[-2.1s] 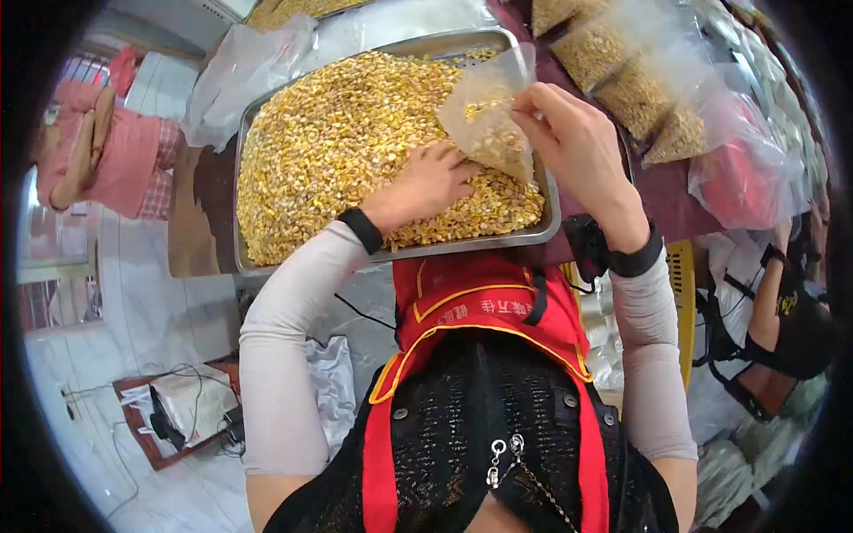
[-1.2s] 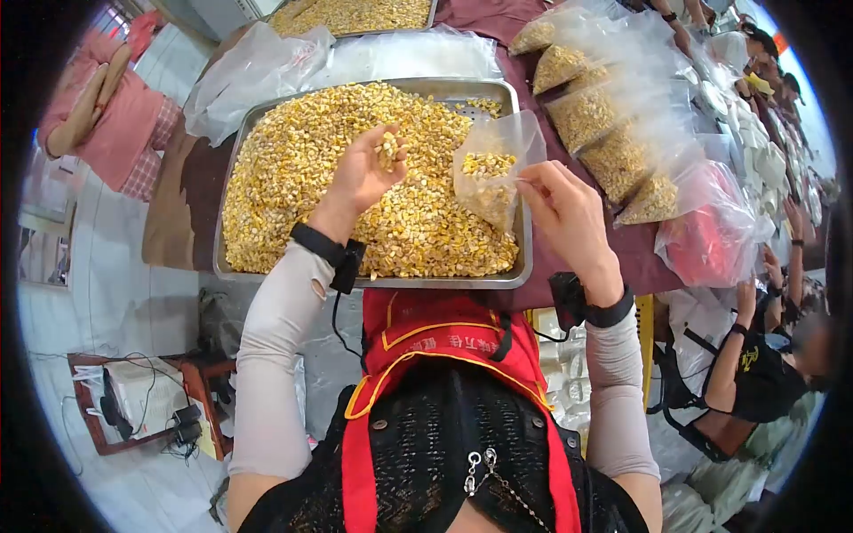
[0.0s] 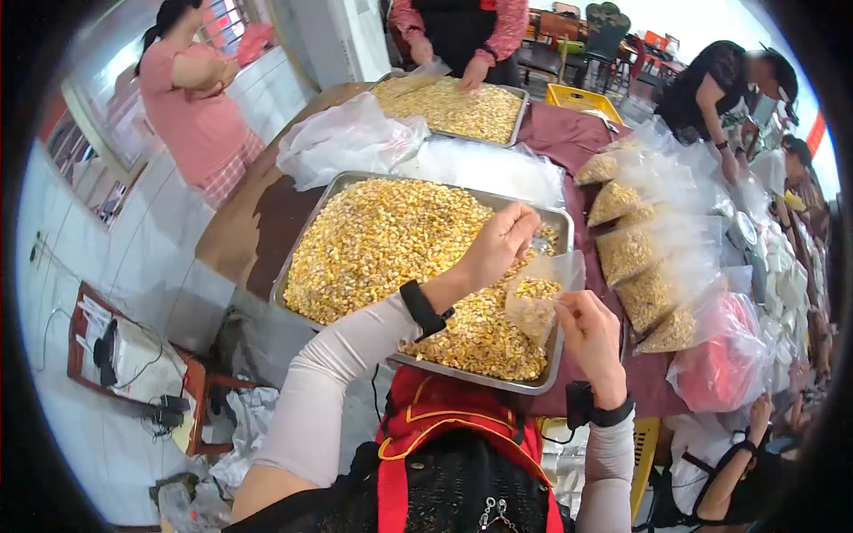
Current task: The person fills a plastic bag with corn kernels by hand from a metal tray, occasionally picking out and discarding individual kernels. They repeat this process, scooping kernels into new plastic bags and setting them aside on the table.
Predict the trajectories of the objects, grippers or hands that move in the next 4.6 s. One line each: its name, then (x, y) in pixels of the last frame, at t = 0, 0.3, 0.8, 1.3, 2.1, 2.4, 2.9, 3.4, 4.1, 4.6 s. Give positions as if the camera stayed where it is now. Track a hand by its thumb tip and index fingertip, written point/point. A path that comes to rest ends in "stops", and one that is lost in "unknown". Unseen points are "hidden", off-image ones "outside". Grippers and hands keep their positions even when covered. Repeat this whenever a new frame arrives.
left hand: (534, 217)/(538, 230) (480, 294)/(482, 287) (466, 312)/(474, 308) (470, 324)/(468, 314) (433, 363)/(453, 355) (441, 335)/(460, 332) (483, 295)/(496, 285) (435, 298)/(449, 283) (468, 328)/(480, 309) (441, 266)/(445, 257)

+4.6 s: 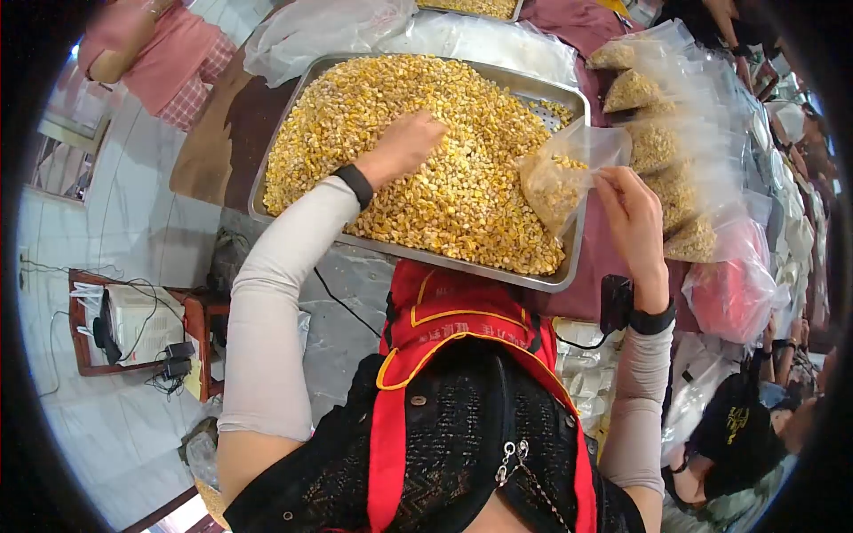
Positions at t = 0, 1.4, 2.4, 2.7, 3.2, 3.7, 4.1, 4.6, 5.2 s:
clear plastic bag of corn kernels: (562, 173) (548, 159) (560, 147) (568, 144) (561, 153) stops
handful of corn kernels: hidden hidden (460, 158) (474, 152) (549, 54) hidden hidden hidden hidden
left hand: (441, 143)/(445, 133) (479, 189)/(478, 187) (469, 135)/(472, 139) (481, 125)/(485, 128) (558, 19)/(569, 34) (601, 56)/(608, 70) (483, 126)/(482, 123) (458, 182)/(463, 176) (440, 151)/(438, 145)
right hand: (603, 181)/(605, 175) (580, 153)/(593, 158) (581, 165)/(591, 166) (586, 168)/(594, 167) (583, 174)/(589, 168) (588, 169)/(591, 168) (593, 164)/(598, 160) stops

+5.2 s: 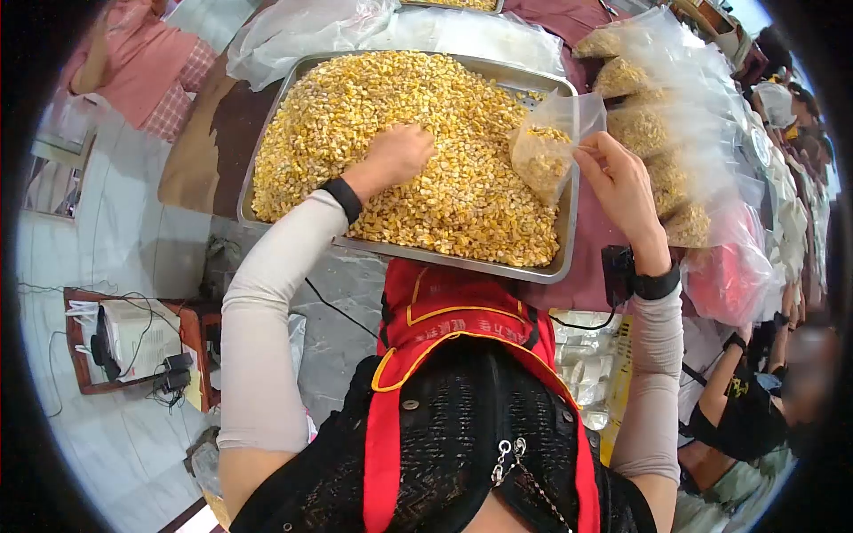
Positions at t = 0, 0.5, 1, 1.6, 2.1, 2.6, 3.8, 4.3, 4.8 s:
clear plastic bag of corn kernels: (549, 145) (552, 145) (548, 146) (552, 144) (556, 146) (554, 149) (557, 154) (608, 145) (645, 163)
left hand: (428, 146)/(426, 141) (408, 146)/(399, 146) (428, 150)/(435, 138) (451, 154)/(456, 146) (483, 224)/(503, 213) (500, 244)/(522, 227) (469, 232)/(490, 212) (525, 242)/(533, 233) (491, 174)/(498, 163)
right hand: (580, 155)/(587, 150) (587, 157)/(592, 151) (581, 162)/(588, 157) (586, 161)/(591, 157) (591, 163)/(597, 158) (586, 163)/(592, 158) (600, 142)/(598, 143) (663, 134)/(654, 133) (700, 159)/(692, 156)

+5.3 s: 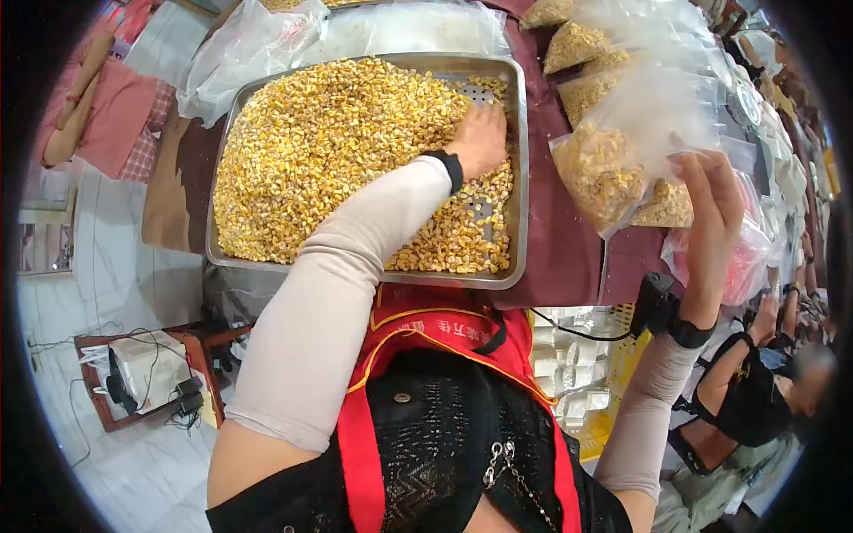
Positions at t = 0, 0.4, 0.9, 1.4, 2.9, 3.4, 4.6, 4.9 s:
clear plastic bag of corn kernels: (617, 152) (620, 155) (587, 140) (571, 141) (594, 151) (593, 159) (586, 161) (573, 165)
left hand: (493, 145)/(498, 120) (435, 139)/(428, 121) (479, 217)/(486, 194) (390, 147)/(401, 124) (484, 243)/(505, 210) (479, 166)/(481, 154) (438, 152)/(437, 148) (467, 209)/(470, 204)
right hand: (685, 159)/(678, 153) (687, 155)/(679, 150) (662, 134)/(652, 127) (651, 129)/(643, 127) (675, 151)/(666, 146) (685, 158)/(672, 154) (658, 154)/(653, 146) (658, 160)/(649, 153)

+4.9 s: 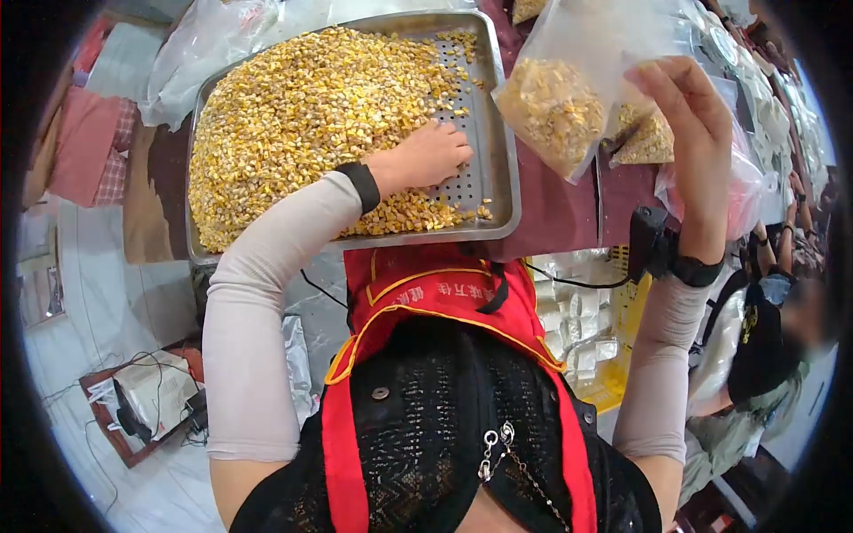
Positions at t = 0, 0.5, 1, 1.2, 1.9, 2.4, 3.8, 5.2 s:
clear plastic bag of corn kernels: (564, 88) (568, 101) (555, 96) (576, 97) (582, 106) (470, 78) (441, 121) (463, 138)
left hand: (453, 162)/(454, 156) (490, 219)/(487, 210) (386, 163)/(388, 157) (382, 118)/(391, 112) (374, 111)/(389, 80) (417, 176)/(437, 148) (337, 140)/(344, 126) (359, 84)/(358, 72)
right hand: (651, 75)/(640, 70) (655, 79)/(643, 72) (647, 74)/(633, 72) (665, 82)/(654, 78) (667, 97)/(655, 92) (542, 54)/(536, 58) (485, 101)/(488, 104) (502, 157)/(510, 144)

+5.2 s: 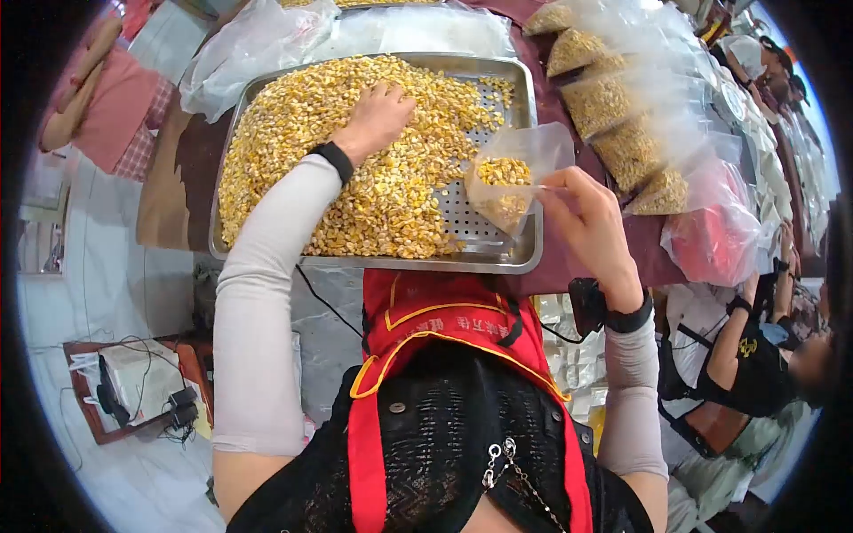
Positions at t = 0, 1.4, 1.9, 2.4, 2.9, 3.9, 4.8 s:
clear plastic bag of corn kernels: (512, 176) (522, 184) (524, 190) (524, 175) (517, 174) (521, 176) (523, 187)
handful of corn kernels: hidden (544, 107) (571, 120) hidden hidden hidden hidden
handful of corn kernels: hidden hidden hidden hidden hidden (387, 116) (548, 131)
left hand: (408, 114)/(408, 102) (545, 22)/(555, 78) (597, 68)/(571, 122) (508, 28)/(511, 78) (430, 158)/(429, 152) (388, 84)/(394, 96) (577, 101)/(576, 121)

